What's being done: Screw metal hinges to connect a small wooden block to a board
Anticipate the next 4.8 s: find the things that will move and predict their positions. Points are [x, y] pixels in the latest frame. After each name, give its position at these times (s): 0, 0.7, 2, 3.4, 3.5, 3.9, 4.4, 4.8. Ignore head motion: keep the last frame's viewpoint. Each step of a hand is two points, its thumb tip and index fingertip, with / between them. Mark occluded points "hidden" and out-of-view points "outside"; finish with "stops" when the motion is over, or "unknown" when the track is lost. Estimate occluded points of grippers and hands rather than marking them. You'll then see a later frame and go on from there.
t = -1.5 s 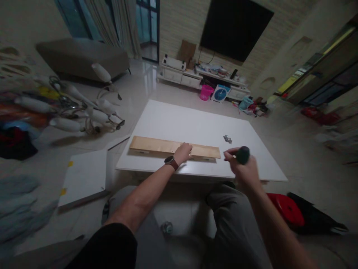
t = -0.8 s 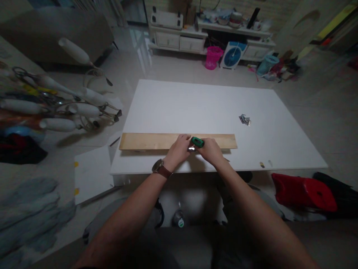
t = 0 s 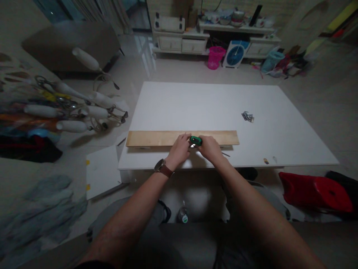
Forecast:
green-handled screwdriver: [196, 140] [204, 139] [216, 140] [208, 128] [208, 128] [204, 129] [201, 129] [198, 130]
left hand: [186, 150]/[194, 142] [184, 148]/[196, 143] [187, 144]/[194, 144] [186, 146]/[192, 144] [187, 145]/[193, 144] [186, 145]/[192, 143] [192, 142]/[195, 143] [190, 143]/[194, 142]
right hand: [199, 144]/[198, 143] [205, 142]/[202, 143] [207, 142]/[213, 145] [202, 132]/[209, 125] [201, 133]/[208, 125] [199, 134]/[204, 123] [198, 135]/[202, 125] [191, 138]/[197, 131]

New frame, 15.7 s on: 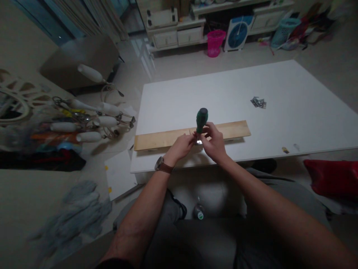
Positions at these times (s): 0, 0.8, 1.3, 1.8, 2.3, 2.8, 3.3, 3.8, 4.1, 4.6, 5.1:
green-handled screwdriver: [201, 122] [202, 123] [199, 123] [202, 124] [200, 123] [204, 121] [203, 121] [213, 119] [218, 118] stops
right hand: [198, 134]/[199, 125] [197, 134]/[199, 128] [199, 134]/[199, 125] [199, 135]/[200, 127] [199, 134]/[200, 126] [198, 133]/[201, 128] [197, 133]/[200, 126] [203, 128]/[206, 121] [206, 126]/[209, 119] [207, 126]/[211, 120] [209, 129]/[212, 124]

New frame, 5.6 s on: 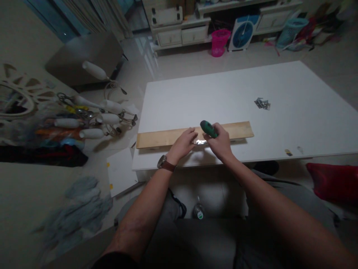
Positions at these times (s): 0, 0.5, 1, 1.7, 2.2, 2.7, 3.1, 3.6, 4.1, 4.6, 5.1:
green-handled screwdriver: [210, 131] [200, 136] stops
left hand: [194, 144]/[199, 137] [196, 143]/[200, 137] [196, 143]/[197, 130] stops
right hand: [205, 135]/[209, 134] [199, 141]/[200, 141] [199, 141]/[198, 141] [198, 141]/[198, 139] stops

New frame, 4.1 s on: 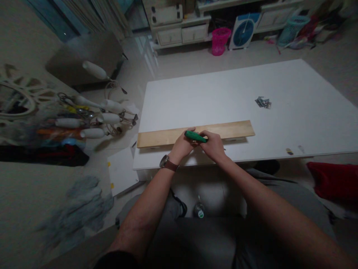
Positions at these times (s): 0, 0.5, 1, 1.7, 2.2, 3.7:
green-handled screwdriver: [197, 137] [198, 137] [198, 137] [198, 137] [199, 136] [206, 131]
right hand: [198, 141]/[197, 137] [201, 140]/[199, 138] [200, 140]/[199, 137] [201, 141]/[198, 137] [203, 140]/[199, 135] [203, 134]/[204, 132]

